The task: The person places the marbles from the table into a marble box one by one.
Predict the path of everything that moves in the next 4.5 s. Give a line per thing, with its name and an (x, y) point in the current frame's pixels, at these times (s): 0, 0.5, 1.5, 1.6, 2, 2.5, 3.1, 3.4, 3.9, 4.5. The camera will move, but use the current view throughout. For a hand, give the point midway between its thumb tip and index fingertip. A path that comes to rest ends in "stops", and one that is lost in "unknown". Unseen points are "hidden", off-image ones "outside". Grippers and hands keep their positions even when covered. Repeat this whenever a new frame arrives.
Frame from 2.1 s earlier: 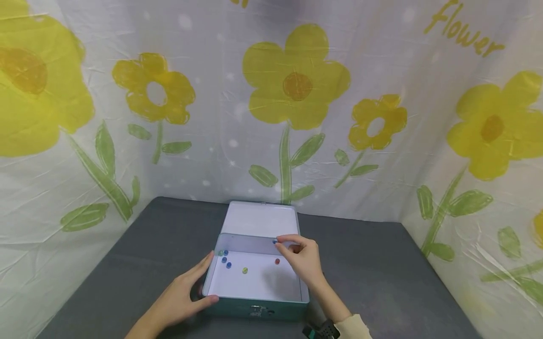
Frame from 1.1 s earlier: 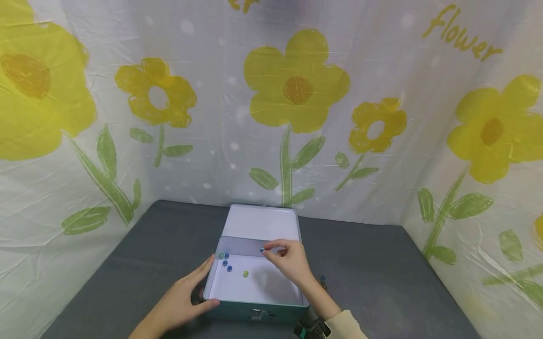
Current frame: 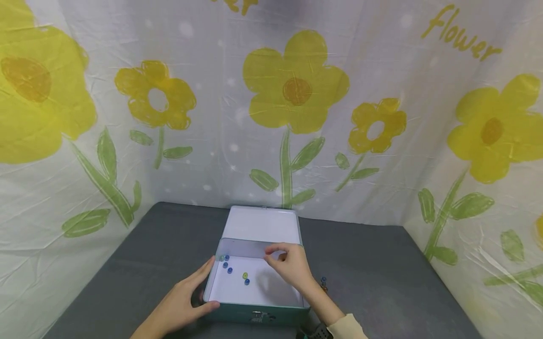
right hand: (260, 254) (273, 257) (318, 264) (322, 266) (326, 274) (323, 281) (322, 283) stops

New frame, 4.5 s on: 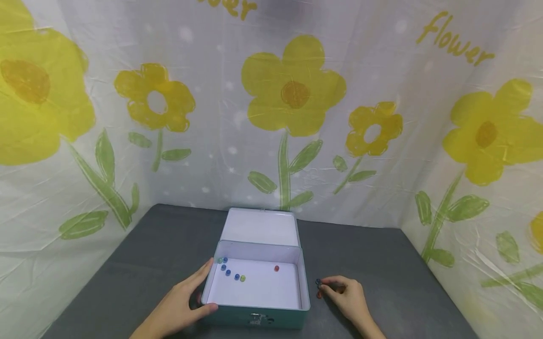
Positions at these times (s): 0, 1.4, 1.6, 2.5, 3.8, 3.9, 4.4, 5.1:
multicolored glass marble: (320, 286) (313, 259) (307, 255) (277, 249) (260, 253) (259, 253) (258, 260) (249, 276)
right hand: (316, 284) (307, 259) (302, 256) (273, 250) (255, 253) (255, 254) (254, 260) (265, 254)

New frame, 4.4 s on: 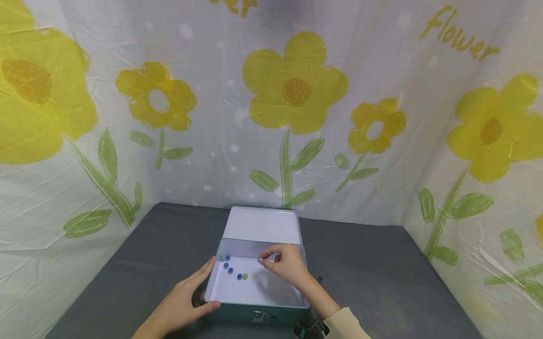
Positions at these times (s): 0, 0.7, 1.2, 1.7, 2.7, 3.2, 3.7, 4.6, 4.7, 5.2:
multicolored glass marble: (260, 259) (250, 275) stops
blue glass marble: (320, 279) (320, 279) (320, 279) (320, 279) (320, 279) (319, 279) (320, 278) (333, 254) (331, 254) (308, 248)
right hand: (256, 259) (267, 253) (291, 253) (315, 259) (318, 280) (313, 280) (315, 278) (328, 255) (326, 254) (303, 249)

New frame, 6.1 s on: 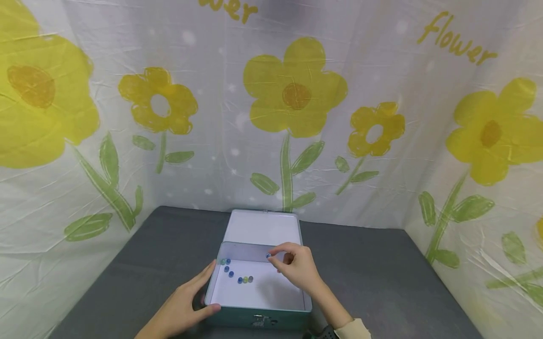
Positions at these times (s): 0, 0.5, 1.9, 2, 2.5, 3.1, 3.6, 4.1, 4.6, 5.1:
blue glass marble: (268, 255) (260, 265) (252, 286) stops
red glass marble: (323, 295) (323, 295) (323, 295) (323, 295) (323, 295) (323, 295) (323, 293) (332, 281) (339, 268) (319, 256)
right hand: (264, 256) (256, 265) (293, 259) (299, 261) (317, 278) (317, 293) (318, 293) (327, 282) (332, 268) (315, 257)

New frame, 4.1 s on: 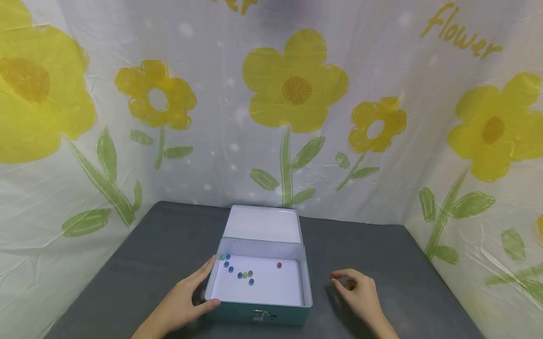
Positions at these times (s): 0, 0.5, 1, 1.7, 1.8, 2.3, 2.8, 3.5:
red glass marble: (332, 277) (338, 265) (319, 252) (286, 250) (282, 250) (274, 251) (266, 255) (260, 276)
right hand: (326, 278) (331, 265) (314, 253) (282, 251) (279, 251) (269, 251) (262, 254) (261, 258)

